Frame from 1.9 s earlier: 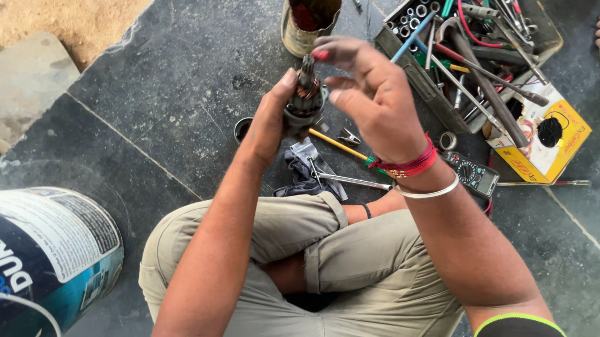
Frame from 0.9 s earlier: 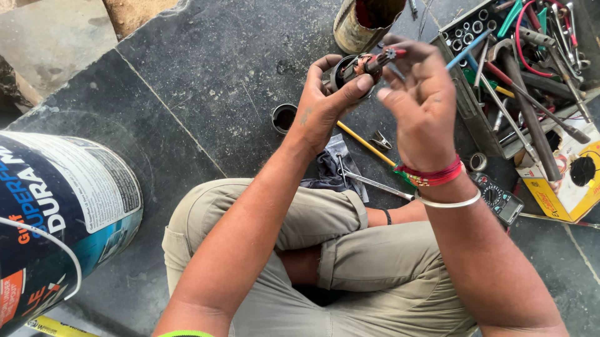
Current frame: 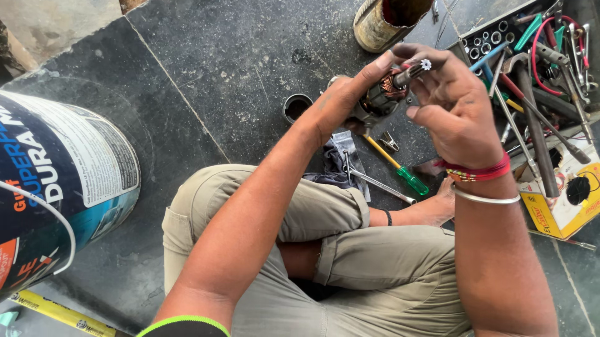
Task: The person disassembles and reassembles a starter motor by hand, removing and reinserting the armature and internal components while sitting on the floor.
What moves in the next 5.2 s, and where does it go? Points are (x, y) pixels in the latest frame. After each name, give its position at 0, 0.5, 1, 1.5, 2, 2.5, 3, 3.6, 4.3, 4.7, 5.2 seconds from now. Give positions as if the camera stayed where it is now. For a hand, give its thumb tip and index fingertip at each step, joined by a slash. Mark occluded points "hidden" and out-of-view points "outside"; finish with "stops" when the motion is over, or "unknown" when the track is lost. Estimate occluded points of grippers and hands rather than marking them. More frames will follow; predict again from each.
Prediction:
starter motor armature with end bracket: (384, 95) (383, 116) (387, 104) (380, 69) (369, 61) (358, 50) (313, 15) (293, 0) outside (329, 3) (324, 49)
grey cylindrical motor housing: (298, 109) (298, 109) (298, 109) (298, 109) (298, 109) (298, 109) (298, 109) (298, 109) (349, 111) (410, 110) (398, 124)
left hand: (380, 61)/(389, 103) (386, 76)/(408, 105) (384, 66)/(404, 96) (378, 58)/(368, 55) (380, 71)/(357, 41) (354, 54)/(339, 39) (297, 6)/outside outside outside (318, 4)/outside (298, 7)/(337, 16)
right hand: (416, 114)/(412, 59) (412, 126)/(400, 89) (430, 91)/(422, 43) (396, 92)/(410, 41) (393, 90)/(417, 34) (376, 112)/(375, 100) (330, 158)/(338, 152) (320, 148)/(326, 135) (363, 104)/(344, 94) (449, 92)/(421, 109) (409, 116)/(389, 109)

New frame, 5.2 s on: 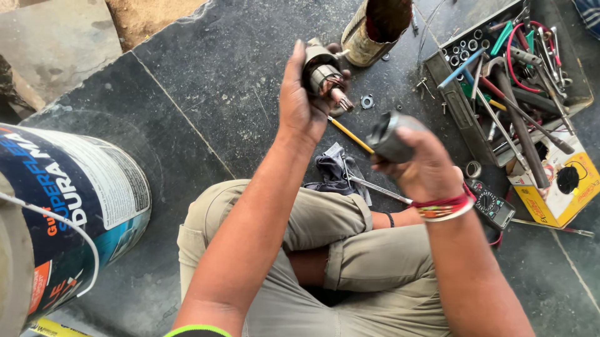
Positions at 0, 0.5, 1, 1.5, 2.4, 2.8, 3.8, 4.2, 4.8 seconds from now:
starter motor armature with end bracket: (322, 73) (328, 84) (337, 96) (335, 101) (342, 99) (346, 100) (348, 107) (354, 107) (332, 53)
grey cylindrical motor housing: (397, 138) (387, 132) (380, 124) (364, 124) (365, 116) (368, 116) (365, 123) (378, 114) (340, 62)
left hand: (297, 39)/(332, 43) (307, 59)/(315, 39) (329, 60)/(329, 60) (313, 69)/(332, 63) (317, 64)/(345, 57) (330, 65)/(351, 58) (340, 76)/(356, 68) (352, 70)/(357, 78) (313, 36)/(330, 44)
right hand: (407, 130)/(387, 124) (388, 128)/(386, 111) (350, 136)/(382, 101) (338, 136)/(375, 97) (343, 137)/(374, 96) (343, 136)/(376, 93) (345, 145)/(374, 101) (355, 134)/(403, 86) (377, 121)/(379, 115)

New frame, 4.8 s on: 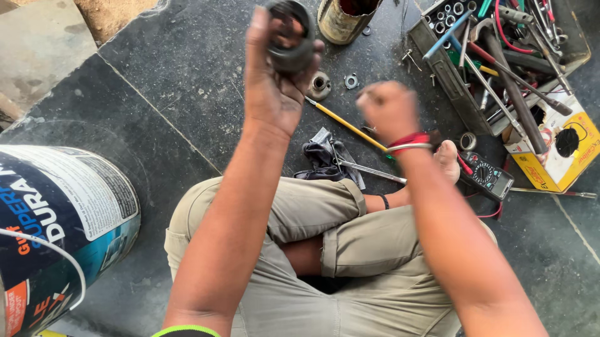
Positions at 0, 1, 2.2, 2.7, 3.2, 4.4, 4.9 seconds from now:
starter motor armature with end bracket: (289, 33) (291, 34) (282, 44) (280, 43) (291, 45) (313, 54) (334, 71)
grey cylindrical motor housing: (291, 43) (291, 42) (284, 51) (282, 49) (292, 52) (309, 58) (322, 73)
round metal motor end cap: (319, 85) (319, 85) (312, 95) (329, 88) stops
small thin shaft washer: (366, 31) (366, 31) (366, 31) (366, 31) (374, 25) hidden (327, 54)
left hand: (258, 17)/(288, 22) (259, 22)/(291, 28) (259, 37)/(281, 37) (256, 34)/(283, 37) (268, 39)/(283, 43) (291, 43)/(284, 43) (321, 58)/(301, 60)
right hand: (358, 98)/(359, 91) (364, 71)/(365, 68) (311, 88)/(310, 96) (363, 58)/(371, 53) (373, 38)/(376, 27) (339, 86)/(338, 74) (357, 65)/(360, 56)

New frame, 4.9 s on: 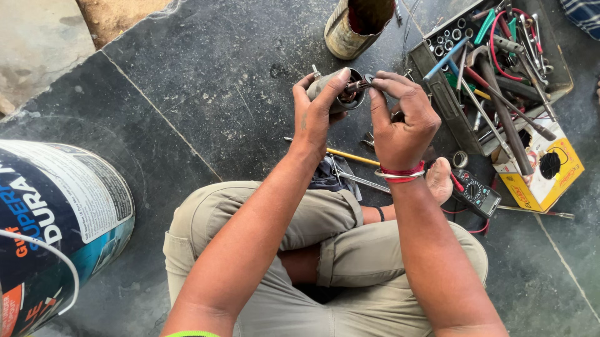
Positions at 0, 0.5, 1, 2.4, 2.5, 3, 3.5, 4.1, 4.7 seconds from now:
starter motor armature with end bracket: (347, 90) (345, 90) (353, 95) (327, 65) (329, 65) (326, 66) (324, 67) stops
grey cylindrical motor housing: (336, 91) (334, 90) (336, 92) (318, 70) (320, 70) (317, 71) stops
small thin shaft washer: (369, 80) (357, 84) (354, 97) hidden hidden hidden hidden hidden hidden
left hand: (339, 77)/(314, 75) (340, 78)/(314, 74) (351, 82)/(313, 70) (314, 53)/(291, 63) (315, 55)/(293, 64) (312, 55)/(290, 67) (311, 53)/(289, 66) (307, 61)/(287, 72) (306, 58)/(286, 71)
right hand: (374, 88)/(379, 80) (364, 103)/(376, 85) (362, 107)/(371, 69) (390, 25)/(376, 17) (391, 15)/(373, 9) (373, 13)/(379, 14) (379, 17)/(383, 18) (382, 19)/(369, 10) (380, 42)/(365, 39)

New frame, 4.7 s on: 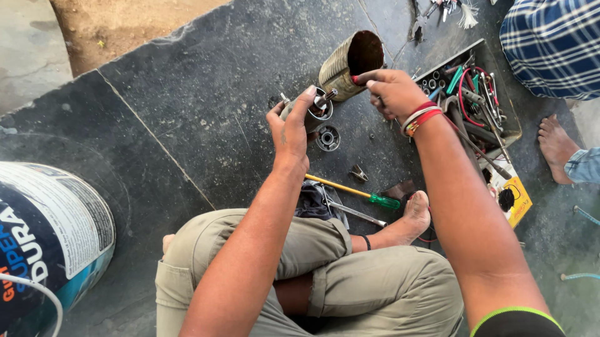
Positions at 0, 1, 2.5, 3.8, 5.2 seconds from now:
starter motor armature with end bracket: (320, 103) (327, 99) (372, 153) (347, 155) (338, 116)
grey cylindrical motor housing: (314, 107) (322, 101) (371, 132) (337, 155) (330, 117)
left hand: (309, 94)/(284, 102) (313, 90)/(296, 88) (367, 141)/(369, 91) (361, 133)/(352, 126) (330, 97)/(321, 92)
right hand: (370, 85)/(356, 81) (411, 127)/(399, 111) (390, 170)/(392, 154) (362, 180)/(358, 152) (357, 158)/(355, 124)

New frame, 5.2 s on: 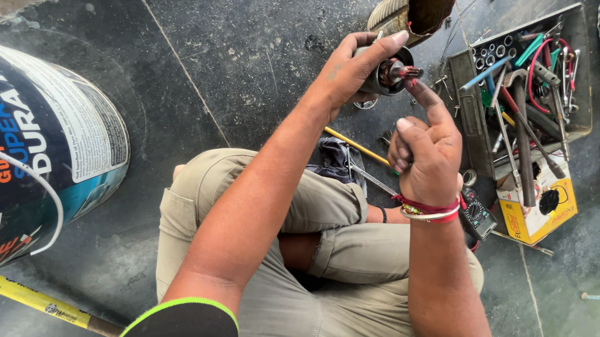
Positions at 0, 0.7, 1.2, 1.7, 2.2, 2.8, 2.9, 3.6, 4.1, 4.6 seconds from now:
starter motor armature with end bracket: (394, 72) (393, 84) (395, 61) (400, 62) (369, 36) (370, 27) (370, 27) (368, 30) (360, 29) (361, 27)
grey cylindrical motor housing: (383, 72) (383, 86) (383, 62) (385, 55) (365, 40) (364, 31) (363, 30) (364, 35) (358, 36) (358, 32)
round metal motor end cap: (366, 101) (366, 101) (366, 101) (366, 101) (366, 101) (366, 101) (366, 101) (366, 101) (366, 101) (359, 84)
left hand: (394, 43)/(379, 40) (400, 49)/(394, 80) (392, 34)/(367, 32) (399, 38)/(365, 15) (353, 8)/(340, 24) outside/(337, 17) outside/(338, 18) (347, 8)/(340, 22) (342, 4)/(337, 22) (340, 1)/(335, 19)
right hand: (405, 125)/(413, 84) (409, 119)/(421, 77) (406, 116)/(408, 77) (446, 111)/(422, 79) (402, 87)/(444, 34) (434, 48)/(427, 38) (437, 53)/(438, 22) (399, 125)/(401, 101) (377, 109)/(378, 80) (372, 111)/(370, 83)

